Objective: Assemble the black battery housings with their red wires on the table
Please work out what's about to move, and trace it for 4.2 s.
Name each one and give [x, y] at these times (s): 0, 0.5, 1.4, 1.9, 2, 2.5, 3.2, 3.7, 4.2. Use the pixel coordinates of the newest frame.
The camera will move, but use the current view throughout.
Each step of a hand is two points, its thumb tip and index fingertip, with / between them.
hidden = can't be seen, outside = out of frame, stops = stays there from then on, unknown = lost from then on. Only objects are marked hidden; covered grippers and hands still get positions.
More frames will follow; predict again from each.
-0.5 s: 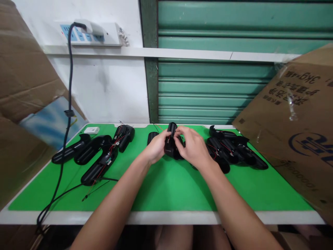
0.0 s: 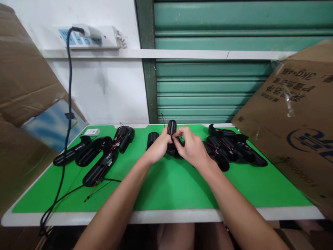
black battery housing with red wires: [172, 136] [182, 134] [185, 135] [150, 124] [155, 128] [166, 137] hidden hidden [162, 147]
black battery housing with red wires: [126, 140] [126, 140] [126, 140] [126, 140] [126, 140] [126, 140] [123, 139] [128, 139] [155, 123]
left hand: [171, 140]/[176, 131] [175, 136]/[179, 126] [179, 138]/[181, 130] [152, 124]/[151, 116] [155, 127]/[156, 120] [165, 134]/[165, 134] [160, 143]/[166, 130] [165, 142]/[163, 131] [162, 140]/[159, 139]
right hand: [176, 138]/[174, 135] [179, 137]/[179, 115] [178, 140]/[178, 119] [168, 149]/[167, 136] [166, 154]/[167, 141] [181, 146]/[181, 140] [133, 136]/[126, 132] [131, 138]/[126, 137] [162, 125]/[156, 120]

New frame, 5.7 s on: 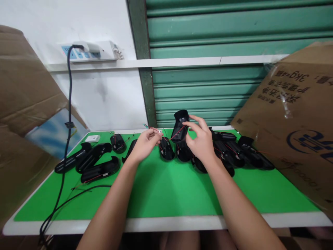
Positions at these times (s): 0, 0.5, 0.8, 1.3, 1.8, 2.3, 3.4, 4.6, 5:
black battery housing with red wires: [180, 126] [181, 127] [182, 126] [187, 124] [170, 133] [157, 131] [164, 138] [169, 138] [168, 139]
red wire with small circuit board: [154, 131] [161, 134] [162, 135] [134, 131] hidden hidden hidden hidden hidden
left hand: [165, 133]/[161, 137] [172, 140]/[168, 143] [173, 142]/[169, 145] [141, 137]/[138, 144] [150, 127]/[148, 130] [158, 127]/[153, 125] [168, 139]/[166, 131] [171, 143]/[169, 126] [171, 142]/[168, 127]
right hand: [187, 130]/[181, 124] [187, 133]/[181, 126] [189, 131]/[183, 125] [192, 130]/[188, 123] [178, 136]/[171, 130] [172, 136]/[169, 129] [174, 147]/[170, 145] [174, 140]/[171, 124] [173, 141]/[172, 125]

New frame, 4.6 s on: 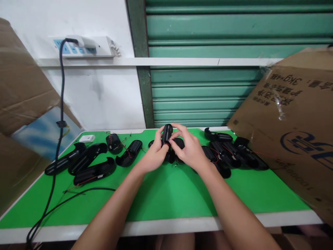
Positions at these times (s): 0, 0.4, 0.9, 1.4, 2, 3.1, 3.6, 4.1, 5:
right hand: [172, 140]/[170, 125] [172, 141]/[170, 126] [172, 140]/[174, 124] [171, 140]/[174, 128] [172, 140]/[173, 130] [171, 141]/[166, 138] [169, 142]/[168, 143] [170, 143]/[170, 148] [173, 145]/[170, 121]

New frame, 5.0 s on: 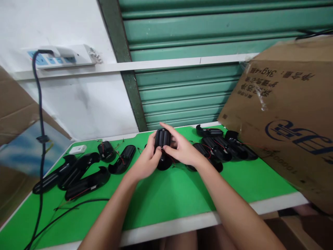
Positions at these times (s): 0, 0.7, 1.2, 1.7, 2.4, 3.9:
black battery housing with red wires: hidden hidden hidden [155, 157] [164, 136] [169, 148]
black battery housing with red wires: [163, 145] [162, 145] [162, 144] [122, 132] [129, 137] [144, 142]
left hand: [162, 145]/[161, 131] [161, 147]/[160, 131] [159, 142]/[158, 130] [122, 129]/[114, 120] [128, 133]/[130, 131] [149, 136]/[147, 134]
right hand: [164, 147]/[160, 123] [163, 147]/[158, 126] [162, 147]/[160, 123] [151, 170]/[154, 159] [164, 137]/[165, 136] [170, 170]/[173, 161]

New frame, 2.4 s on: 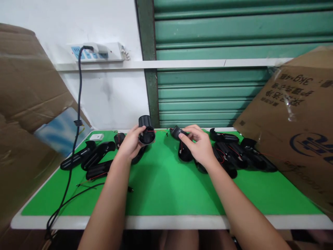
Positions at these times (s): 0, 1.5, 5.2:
black battery housing with red wires: [178, 134] [182, 146] hidden
black battery housing with red wires: [146, 131] [158, 137] hidden
left hand: [146, 127]/[147, 125] [164, 131]/[161, 130] unknown
right hand: [180, 134]/[181, 134] [181, 168]/[184, 159] unknown

